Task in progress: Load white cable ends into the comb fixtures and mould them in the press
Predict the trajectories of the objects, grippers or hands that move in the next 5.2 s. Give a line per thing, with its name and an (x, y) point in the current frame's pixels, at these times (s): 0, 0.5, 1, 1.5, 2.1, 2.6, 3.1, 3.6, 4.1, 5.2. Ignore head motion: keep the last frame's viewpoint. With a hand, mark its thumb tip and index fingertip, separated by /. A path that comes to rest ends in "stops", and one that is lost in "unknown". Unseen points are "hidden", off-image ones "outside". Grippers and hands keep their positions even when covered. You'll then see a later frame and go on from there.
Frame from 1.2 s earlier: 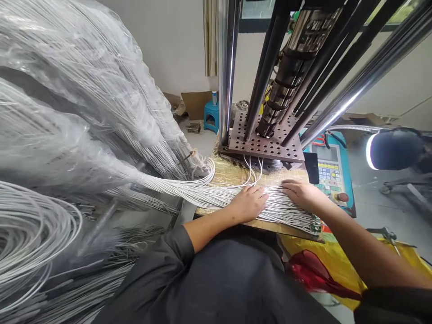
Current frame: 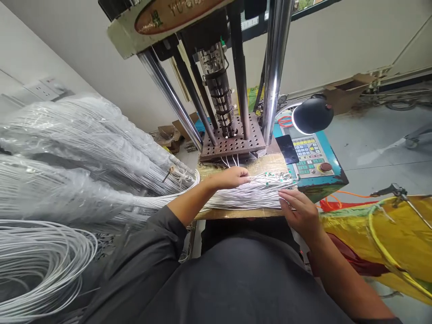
metal comb fixture bar: hidden hidden hidden hidden (241, 163) (251, 168) (259, 177) stops
small bunch of white cables: (251, 177) (252, 178) (263, 183) (256, 204) (239, 199) (237, 198) (252, 192) (258, 193) stops
left hand: (251, 184)/(246, 186) (253, 184)/(246, 188) (275, 192)/(265, 193) (274, 206)/(267, 208) (244, 188)/(245, 194) (243, 187)/(245, 190) (256, 192)/(257, 195) (260, 195)/(264, 198) (261, 196)/(264, 201) (262, 193)/(260, 198)
right hand: (282, 202)/(278, 195) (293, 176)/(290, 164) (274, 169)/(271, 169) (269, 192)/(262, 185) (238, 167)/(238, 167) (261, 175)/(260, 177) (268, 189)/(267, 182) stops

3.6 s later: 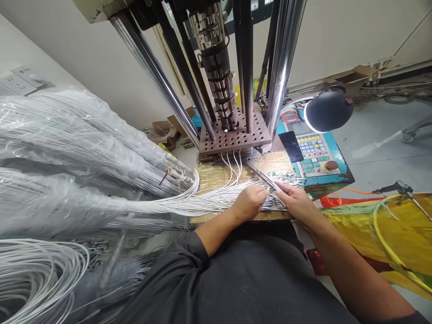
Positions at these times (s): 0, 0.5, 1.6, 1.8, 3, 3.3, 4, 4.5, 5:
small bunch of white cables: (263, 195) (266, 196) (266, 195) (265, 194) (263, 196) (264, 195) (252, 189) (246, 191) (239, 200)
left hand: (266, 197)/(270, 199) (267, 198)/(269, 203) (267, 195)/(265, 200) (266, 195)/(264, 199) (265, 196)/(267, 199) (266, 195)/(268, 199) (266, 177)/(262, 177) (266, 169)/(262, 169) (257, 186)/(256, 189)

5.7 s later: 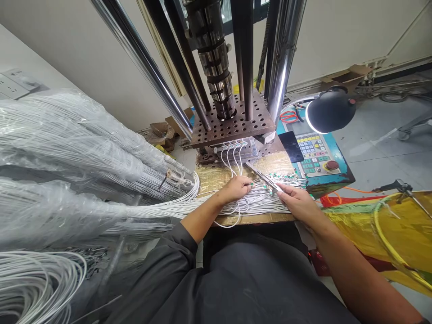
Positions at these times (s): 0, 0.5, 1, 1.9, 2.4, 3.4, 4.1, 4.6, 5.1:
left hand: (252, 188)/(248, 192) (251, 186)/(246, 191) (254, 184)/(251, 190) (249, 168)/(251, 176) (250, 173)/(251, 178) (260, 185)/(260, 187) (258, 183)/(259, 186) (254, 180)/(252, 170) (246, 169)/(245, 169)

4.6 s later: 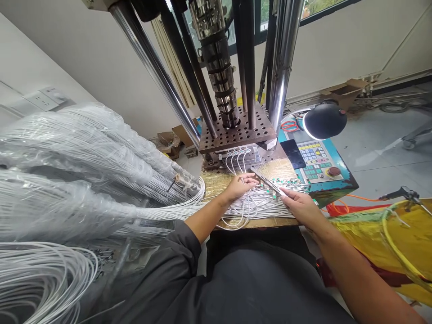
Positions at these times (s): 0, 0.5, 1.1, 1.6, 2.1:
left hand: (258, 185)/(255, 176) (250, 174)/(248, 174) (256, 183)/(256, 188) stops

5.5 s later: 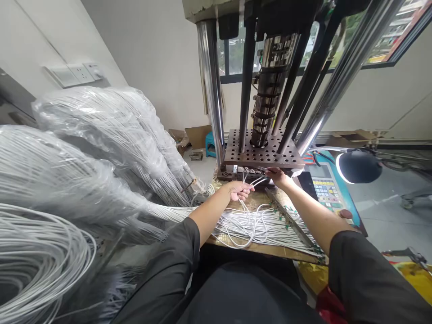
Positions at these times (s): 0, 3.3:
metal comb fixture bar: (290, 219) (260, 172)
metal comb fixture bar: (254, 170) (279, 193)
small bunch of white cables: (252, 225) (248, 195)
small bunch of white cables: (251, 184) (219, 193)
left hand: (253, 184)/(251, 186) (252, 176)/(251, 174)

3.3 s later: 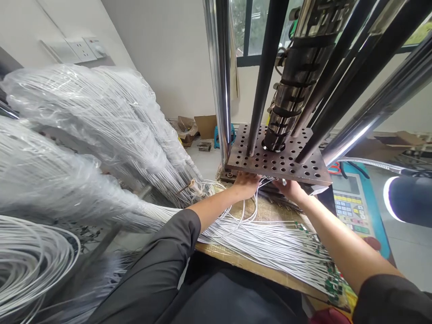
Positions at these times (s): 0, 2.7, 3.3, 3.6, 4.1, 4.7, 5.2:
metal comb fixture bar: (270, 179) (257, 178) (257, 178) (257, 178) (257, 178) hidden hidden
left hand: (259, 183)/(259, 180) (209, 259)/(197, 237) (216, 252)/(199, 236) (215, 252)/(200, 239) (215, 252)/(199, 237) (215, 252)/(198, 236) (216, 251)/(197, 234)

